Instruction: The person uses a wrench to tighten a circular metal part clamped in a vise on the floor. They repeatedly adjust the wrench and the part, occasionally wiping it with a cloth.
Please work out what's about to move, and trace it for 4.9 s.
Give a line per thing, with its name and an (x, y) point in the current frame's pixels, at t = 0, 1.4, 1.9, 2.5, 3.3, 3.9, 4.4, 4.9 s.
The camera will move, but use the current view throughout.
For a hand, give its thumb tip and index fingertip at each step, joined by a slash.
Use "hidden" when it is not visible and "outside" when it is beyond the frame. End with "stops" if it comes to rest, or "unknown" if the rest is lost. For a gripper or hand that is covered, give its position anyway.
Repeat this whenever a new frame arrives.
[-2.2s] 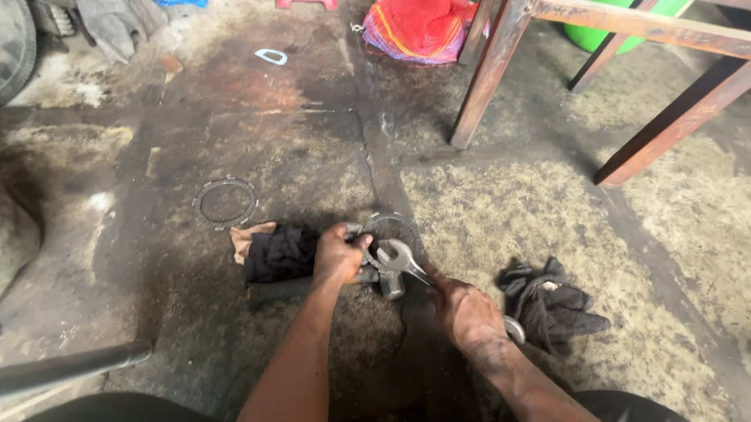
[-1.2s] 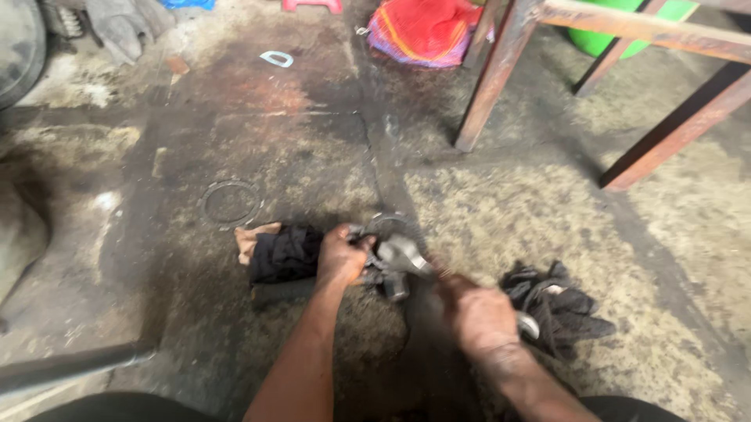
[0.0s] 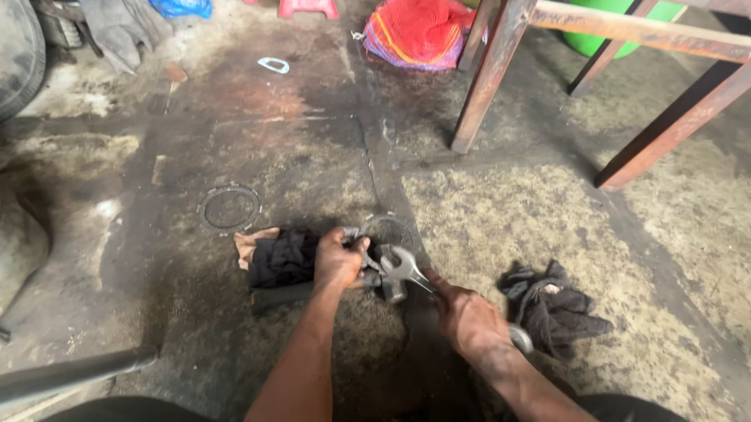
large silver open-end wrench: (420, 279) (431, 260) (423, 265) (446, 253) (421, 277) (423, 273) (421, 280) (441, 268)
left hand: (371, 238)/(363, 235) (368, 241)/(361, 239) (368, 239)/(361, 238) (365, 241)/(357, 238) (368, 234)/(362, 234) (367, 234)/(361, 232) (366, 236)/(346, 228) (372, 251)/(360, 219)
right hand: (447, 289)/(436, 263) (444, 289)/(444, 258) (445, 298)/(436, 264) (444, 285)/(442, 246) (442, 289)/(437, 252) (434, 299)/(435, 264) (444, 304)/(430, 271) (453, 289)/(444, 252)

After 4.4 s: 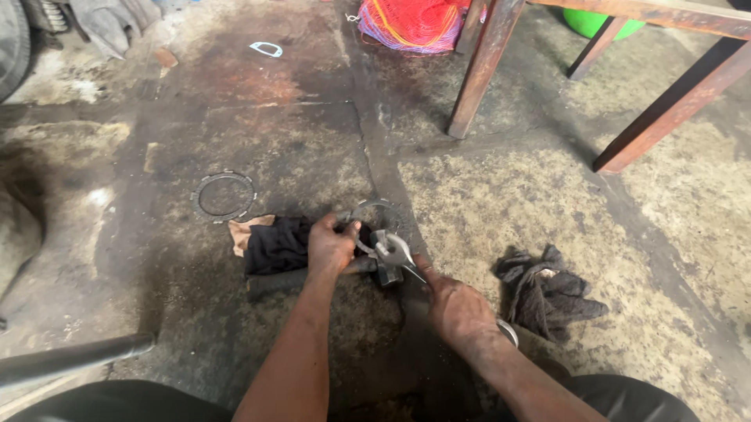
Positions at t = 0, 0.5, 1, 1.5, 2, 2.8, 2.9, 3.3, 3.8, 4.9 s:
large silver open-end wrench: (413, 270) (433, 257) (407, 268) (417, 232) (408, 253) (408, 261) (428, 239) (438, 241) (411, 258) (422, 269)
left hand: (358, 227)/(338, 220) (364, 242)/(351, 210) (363, 243)/(348, 213) (361, 244)/(355, 223) (363, 245)/(354, 222) (364, 242)/(358, 224) (363, 243)/(358, 226) (363, 242)/(353, 223) (364, 242)/(354, 225) (371, 234)/(365, 216)
right hand: (436, 293)/(422, 261) (445, 278)/(435, 241) (430, 288)/(418, 245) (423, 275)/(418, 253) (427, 292)/(424, 241) (425, 267)/(421, 241) (421, 266)/(423, 229) (445, 270)/(439, 242) (425, 283)/(423, 243) (433, 282)/(427, 256)

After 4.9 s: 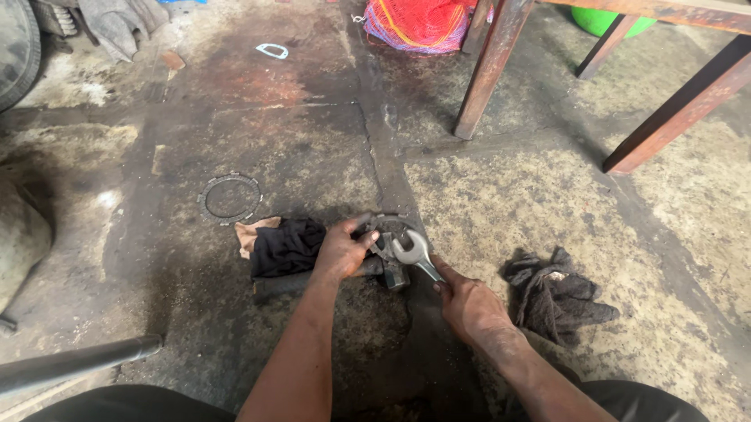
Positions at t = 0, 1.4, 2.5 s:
toothed metal clutch ring: (388, 238) (373, 243) (370, 251)
left hand: (378, 234)/(372, 215) (372, 260)/(364, 270) (385, 294)/(368, 214)
right hand: (441, 283)/(435, 257) (423, 280)/(414, 274) (457, 272)/(450, 250)

